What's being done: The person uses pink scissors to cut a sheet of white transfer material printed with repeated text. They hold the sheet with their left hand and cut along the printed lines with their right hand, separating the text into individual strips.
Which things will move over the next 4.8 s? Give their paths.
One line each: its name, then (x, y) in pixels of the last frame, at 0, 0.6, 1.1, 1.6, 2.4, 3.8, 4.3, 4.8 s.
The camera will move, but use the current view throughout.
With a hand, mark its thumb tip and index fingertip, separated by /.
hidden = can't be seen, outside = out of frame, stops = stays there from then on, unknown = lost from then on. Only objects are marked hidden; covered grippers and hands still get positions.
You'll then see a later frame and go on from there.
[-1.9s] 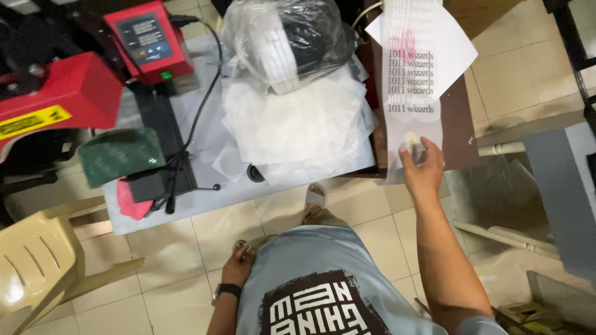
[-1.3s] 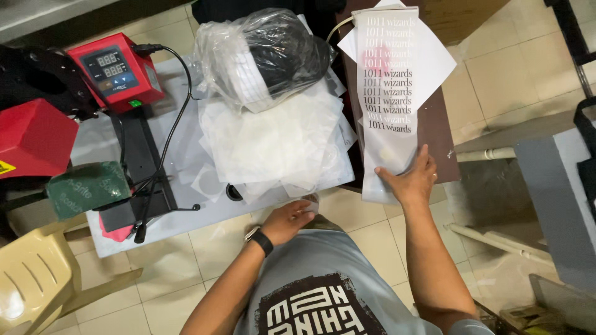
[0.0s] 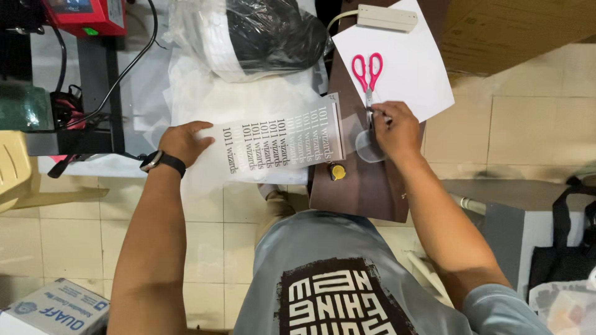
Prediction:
translucent transfer sheet printed with repeated text: (261, 144) (236, 141) (244, 139) (232, 143) (223, 139) stops
pink-handled scissors: (369, 90) (361, 92) (377, 93) (386, 96) (290, 199) (283, 189) (277, 184) (278, 186)
left hand: (209, 142)/(209, 128) (281, 163)/(283, 166) (309, 145)/(314, 147) (288, 159)/(285, 163) (268, 157)/(278, 162) (286, 156)/(289, 163) (286, 162)/(288, 168) (293, 163)/(290, 167)
right hand: (379, 114)/(374, 107) (394, 87)/(366, 76) (409, 91)/(382, 81) (417, 86)/(390, 78) (328, 218)/(327, 205) (291, 205)/(289, 201) (286, 198)/(289, 192) (286, 201)/(289, 194)

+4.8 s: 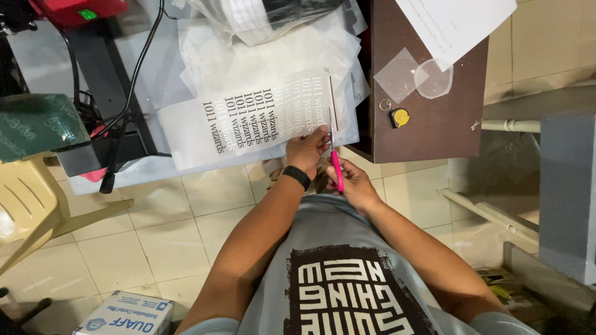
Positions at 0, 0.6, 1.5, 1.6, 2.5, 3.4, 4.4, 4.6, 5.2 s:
pink-handled scissors: (334, 152) (338, 144) (336, 133) (337, 132) (337, 124) (340, 108) (341, 105) (340, 142) (315, 171)
left hand: (327, 126)/(322, 132) (333, 132)/(327, 137) (332, 133)/(328, 140) (333, 133)/(328, 139) (334, 137)/(329, 144) (335, 138)/(329, 144) (304, 141)/(303, 145) (300, 135)/(303, 140) (305, 137)/(307, 142)
right hand: (330, 168)/(329, 160) (331, 160)/(330, 156) (327, 148)/(328, 145) (328, 146)/(328, 143) (328, 138)/(330, 146) (332, 119)/(333, 128) (328, 125)/(337, 120) (332, 155)/(334, 159) (308, 186)/(310, 186)

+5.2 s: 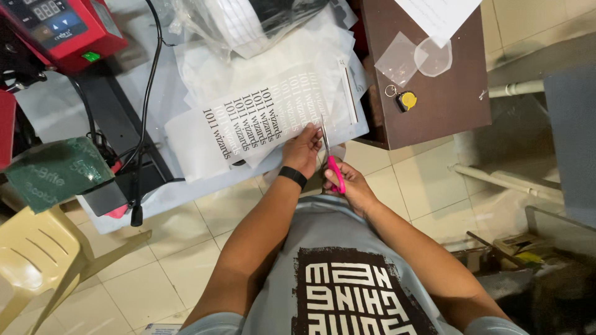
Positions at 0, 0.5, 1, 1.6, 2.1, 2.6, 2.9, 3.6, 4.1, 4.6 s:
pink-handled scissors: (330, 155) (329, 146) (331, 146) (330, 145) (329, 145) (330, 144) (330, 142) (330, 141) (329, 137) (329, 134)
left hand: (313, 123)/(317, 129) (315, 125)/(317, 132) (317, 126)/(318, 132) (315, 126)/(314, 134) (317, 124)/(313, 132) (321, 126)/(319, 130) (323, 128)/(319, 132) (323, 129)/(319, 133) stops
right hand: (326, 171)/(327, 171) (325, 165)/(328, 159) (325, 166)/(330, 159) (324, 164)/(327, 161) (325, 164)/(328, 160) (325, 162)/(328, 161) (325, 160)/(329, 159) (325, 159)/(328, 158) (324, 153)/(327, 154) (323, 151)/(327, 153)

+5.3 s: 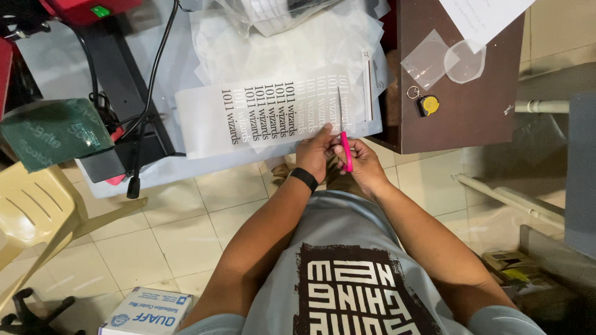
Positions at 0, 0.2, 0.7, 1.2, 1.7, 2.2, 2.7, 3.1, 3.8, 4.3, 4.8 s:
translucent transfer sheet printed with repeated text: (264, 113) (263, 114) (263, 113) (264, 116) (265, 118) (264, 117) (263, 119) (259, 120) (246, 120) stops
pink-handled scissors: (343, 130) (342, 130) (342, 128) (342, 126) (344, 122) (341, 116) (339, 109) (336, 104) (336, 105) (338, 162) (335, 162)
left hand: (334, 124)/(335, 134) (334, 126)/(334, 136) (334, 127)/(334, 138) (334, 130)/(333, 141) (334, 131)/(334, 140) (331, 130)/(333, 140) (332, 131)/(332, 141) (330, 131)/(331, 142) (319, 127)/(322, 138) (315, 126)/(319, 131) (320, 121)/(322, 126)
right hand: (335, 146)/(339, 147) (335, 145)/(338, 148) (333, 144)/(336, 145) (335, 143)/(338, 144) (336, 138)/(340, 142) (331, 131)/(334, 135) (332, 124)/(336, 129) (328, 118)/(333, 124) (327, 120)/(334, 123) (334, 178)/(337, 178) (331, 177)/(331, 178)

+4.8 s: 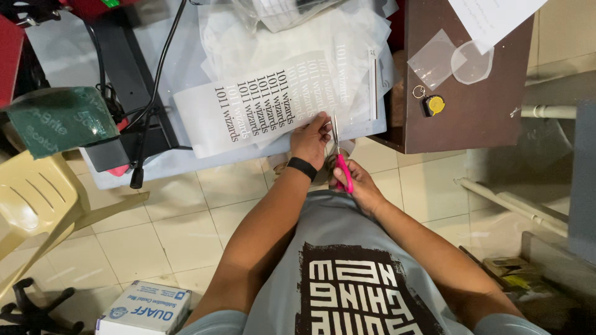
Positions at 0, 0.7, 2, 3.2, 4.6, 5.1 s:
pink-handled scissors: (339, 154) (339, 140) (338, 137) (339, 135) (341, 130) (341, 128)
left hand: (325, 113)/(327, 118) (330, 115)/(330, 121) (331, 116)/(331, 122) (335, 119)/(333, 125) stops
right hand: (335, 169)/(334, 170) (334, 157)/(335, 156) (332, 155)/(334, 154) (333, 152)/(336, 152) (334, 147)/(336, 147) (333, 144)/(336, 145)

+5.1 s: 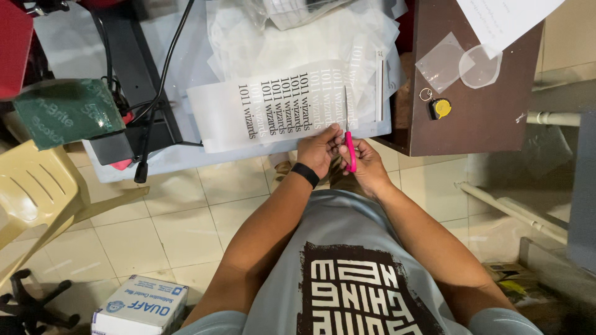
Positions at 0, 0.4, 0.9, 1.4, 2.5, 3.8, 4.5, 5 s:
translucent transfer sheet printed with repeated text: (270, 108) (270, 109) (271, 109) (271, 109) (272, 110) (268, 111) (263, 113) (257, 109)
pink-handled scissors: (347, 130) (348, 128) (348, 127) (349, 123) (350, 114) (346, 106) (345, 108) (346, 156)
left hand: (339, 123)/(340, 130) (340, 124)/(340, 131) (339, 126)/(340, 133) (340, 126)/(342, 133) (341, 129)/(338, 137) (339, 131)/(331, 141) (332, 133)/(328, 142) (315, 128)/(318, 135)
right hand: (339, 146)/(342, 147) (339, 144)/(342, 145) (340, 143)/(343, 144) (341, 140)/(343, 142) (340, 130)/(342, 139) (339, 118)/(341, 130) (333, 127)/(340, 130) (337, 173)/(338, 176)

